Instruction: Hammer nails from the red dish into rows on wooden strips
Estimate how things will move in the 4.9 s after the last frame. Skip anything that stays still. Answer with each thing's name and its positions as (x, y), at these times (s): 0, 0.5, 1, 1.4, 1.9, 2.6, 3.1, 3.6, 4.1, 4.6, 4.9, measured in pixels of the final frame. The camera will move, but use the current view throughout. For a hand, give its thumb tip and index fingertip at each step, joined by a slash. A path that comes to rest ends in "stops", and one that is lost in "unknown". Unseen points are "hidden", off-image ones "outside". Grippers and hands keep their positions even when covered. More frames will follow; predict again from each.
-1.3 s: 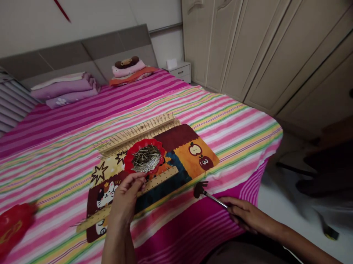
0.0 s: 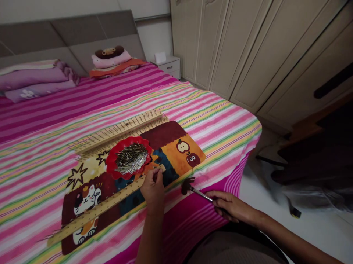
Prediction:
claw hammer: (204, 196) (187, 171) (194, 179) (204, 199) (204, 197) (205, 197) (204, 197) (205, 197) (205, 197) (202, 193) (179, 177)
metal nail: hidden hidden hidden hidden hidden (141, 178) (154, 173) (155, 172) stops
left hand: (160, 170)/(160, 169) (162, 170)/(163, 169) (162, 172)/(164, 170) (120, 174)/(121, 172) unknown
right hand: (214, 203)/(203, 197) (201, 184)/(189, 171) (205, 190)/(195, 178) (213, 206)/(204, 198) (212, 203)/(204, 198) (213, 203)/(204, 197) (213, 203)/(204, 197) (213, 203)/(204, 198) (214, 203)/(205, 200) (211, 201)/(201, 194) (192, 187)/(181, 177)

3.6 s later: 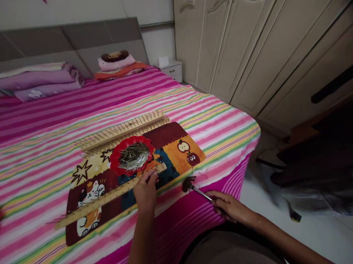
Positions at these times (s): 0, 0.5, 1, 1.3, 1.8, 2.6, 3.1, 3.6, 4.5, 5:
claw hammer: (204, 195) (204, 195) (202, 191) (180, 173) (193, 180) (204, 193) (204, 194) (205, 195) (205, 194) (178, 178)
metal nail: hidden hidden hidden hidden hidden hidden (121, 174) (143, 178) (151, 170) (153, 172)
left hand: (155, 172)/(155, 169) (156, 172)/(156, 169) (157, 171)/(159, 171) (158, 170)/(160, 170) (158, 172)/(161, 171) (121, 167)/(120, 168) (123, 176)/(120, 179) (145, 182)/(145, 180) (151, 173)/(151, 172) (152, 174)/(154, 174)
right hand: (212, 201)/(203, 196) (212, 201)/(204, 198) (209, 198)/(201, 191) (191, 183)/(181, 174) (202, 190)/(192, 179) (211, 200)/(203, 195) (211, 201)/(203, 195) (211, 200)/(203, 195) (211, 200)/(203, 195) (190, 190)/(179, 178)

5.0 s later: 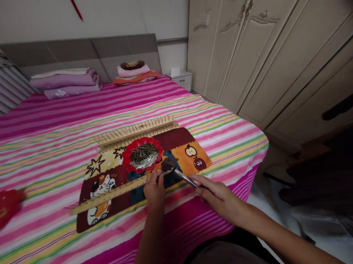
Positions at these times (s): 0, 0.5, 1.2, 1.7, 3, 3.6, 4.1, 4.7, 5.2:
claw hammer: (186, 178) (201, 193) (209, 202) (208, 202) (210, 202) (202, 201) (176, 183) (208, 203) (208, 203)
metal nail: hidden hidden hidden (127, 154) (152, 172) (156, 173) (154, 174) hidden hidden
left hand: (161, 174)/(162, 173) (161, 175)/(162, 173) (130, 160)/(131, 160) (126, 155)/(126, 150) (154, 174)/(153, 174) (156, 176)/(157, 176) (156, 178)/(157, 176) (139, 167)/(141, 166) (139, 164)/(139, 166)
right hand: (198, 190)/(187, 179) (211, 202)/(200, 191) (216, 207)/(208, 201) (216, 208)/(208, 201) (217, 208)/(208, 201) (210, 209)/(201, 200) (186, 189)/(175, 182) (215, 209)/(207, 201) (215, 208)/(206, 201)

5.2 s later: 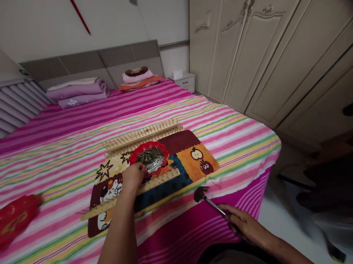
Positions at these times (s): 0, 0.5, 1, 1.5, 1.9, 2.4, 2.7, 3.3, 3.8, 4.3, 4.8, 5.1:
claw hammer: (217, 208) (219, 209) (218, 209) (218, 210) (206, 209) (178, 190) (189, 189) (188, 192) (216, 207) stops
left hand: (145, 169)/(146, 171) (155, 182)/(152, 182) (157, 182)/(156, 181) (156, 181)/(155, 181) (158, 182)/(157, 181) (159, 185)/(159, 183) (158, 185)/(159, 183) (158, 185)/(159, 183) (150, 169)/(151, 169) (148, 168)/(149, 170) (143, 162)/(141, 162) (139, 166)/(140, 164)
right hand: (225, 214)/(215, 207) (226, 214)/(217, 206) (226, 214)/(217, 204) (226, 214)/(217, 205) (216, 217)/(205, 206) (188, 196)/(175, 188) (201, 201)/(188, 188) (201, 203)/(189, 191) (223, 214)/(214, 204) stops

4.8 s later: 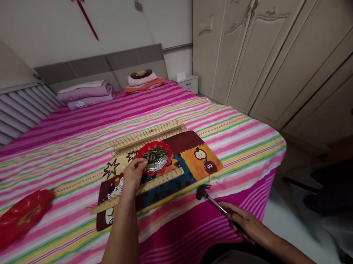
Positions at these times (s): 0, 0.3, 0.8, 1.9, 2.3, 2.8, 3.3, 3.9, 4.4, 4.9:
claw hammer: (219, 207) (220, 207) (219, 207) (219, 206) (220, 207) (212, 206) (176, 189) (214, 209) (216, 219) (222, 212)
narrow wooden strip with rows of holes: (139, 189) (139, 189) (139, 189) (139, 189) (139, 189) (139, 189) (139, 189) (139, 191) (158, 188) (161, 186)
metal nail: (148, 158) (147, 163) hidden (155, 178) (155, 179) (158, 178) (157, 183) hidden hidden hidden
left hand: (149, 160)/(146, 161) (145, 164)/(146, 162) (150, 169)/(151, 169) (157, 181)/(154, 180) (156, 180)/(153, 180) (159, 182)/(158, 181) (159, 184)/(159, 183) (104, 215)/(95, 212) (118, 218)/(116, 208) (142, 171)/(143, 170)
right hand: (228, 212)/(218, 202) (228, 212)/(219, 202) (228, 212)/(219, 202) (228, 213)/(219, 202) (228, 213)/(218, 202) (221, 215)/(210, 202) (187, 198)/(173, 187) (225, 223)/(213, 207) (226, 230)/(214, 217) (230, 220)/(220, 208)

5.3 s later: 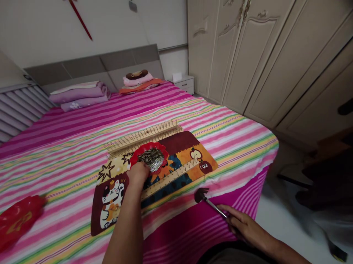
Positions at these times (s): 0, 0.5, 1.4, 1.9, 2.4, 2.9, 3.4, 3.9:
claw hammer: (217, 209) (218, 209) (218, 209) (211, 197) (196, 189) (219, 209) stops
metal nail: hidden (147, 168) (170, 174) (172, 175) (172, 177) hidden hidden hidden
left hand: (147, 168)/(147, 170) (146, 170)/(146, 167) (170, 176)/(170, 175) (173, 177)/(174, 176) (173, 179)/(176, 179) (149, 171)/(150, 169) (145, 168)/(147, 169) (155, 179)/(153, 172)
right hand: (226, 217)/(216, 206) (226, 215)/(217, 205) (228, 216)/(217, 204) (221, 209)/(210, 196) (208, 198)/(195, 186) (225, 214)/(216, 205) (226, 213)/(216, 202) (225, 212)/(216, 202)

